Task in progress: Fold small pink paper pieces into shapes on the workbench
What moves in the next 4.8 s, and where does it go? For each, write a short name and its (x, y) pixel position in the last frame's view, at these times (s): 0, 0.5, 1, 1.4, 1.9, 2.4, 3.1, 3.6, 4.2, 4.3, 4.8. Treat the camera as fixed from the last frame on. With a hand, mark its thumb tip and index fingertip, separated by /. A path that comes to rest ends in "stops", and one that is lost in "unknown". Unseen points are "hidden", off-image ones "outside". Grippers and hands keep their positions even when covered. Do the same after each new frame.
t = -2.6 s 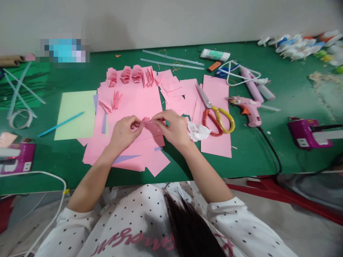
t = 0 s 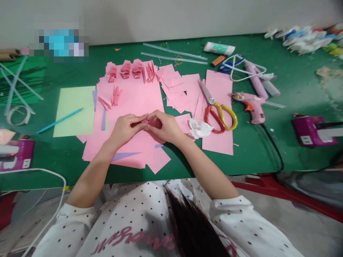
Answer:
left hand: (147, 124)/(149, 116) (148, 123)/(150, 116) (148, 123)/(149, 119) (150, 125)/(151, 110) (149, 125)/(149, 108) (147, 124)/(147, 103) (150, 122)/(144, 127) (152, 127)/(146, 134) (152, 128)/(146, 133) (152, 129)/(145, 133) (152, 124)/(147, 129)
right hand: (144, 128)/(149, 123) (144, 128)/(147, 120) (145, 129)/(145, 114) (152, 130)/(144, 115) (153, 128)/(148, 120) (146, 124)/(146, 116) (149, 114)/(152, 117) (145, 128)/(145, 114) (144, 125)/(150, 125) (145, 124)/(150, 124) (145, 119)/(151, 123)

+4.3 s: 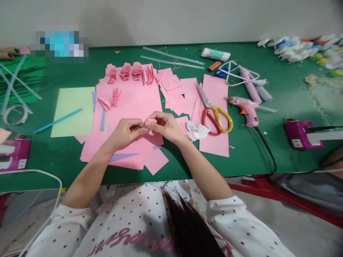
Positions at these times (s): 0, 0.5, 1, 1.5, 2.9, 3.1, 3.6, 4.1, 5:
bundle of folded pink paper pieces: (151, 126) (149, 124) (147, 121) (149, 120) (151, 125) (151, 125) (151, 124) (152, 122) (168, 83)
left hand: (151, 130)/(144, 135) (151, 125)/(146, 131) (148, 125)/(140, 130) (150, 120)/(143, 126) (145, 120)/(141, 128) (147, 122)/(143, 128) (148, 123)/(142, 131) (148, 122)/(140, 129) (145, 125)/(138, 131)
right hand: (144, 126)/(148, 125) (144, 121)/(149, 124) (144, 119)/(152, 126) (149, 113)/(157, 123) (144, 121)/(150, 126) (147, 120)/(151, 126) (149, 116)/(158, 128) (147, 117)/(154, 125) (165, 78)/(165, 83)

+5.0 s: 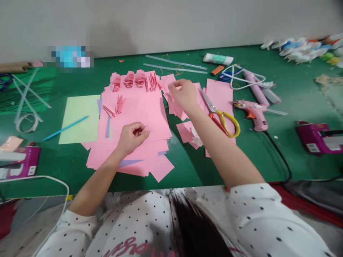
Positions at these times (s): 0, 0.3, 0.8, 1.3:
bundle of folded pink paper pieces: (173, 89) (162, 84) (158, 86) (155, 83)
right hand: (169, 84)/(169, 89) (158, 79)/(166, 81) (162, 73)/(159, 72) (153, 79)/(146, 70)

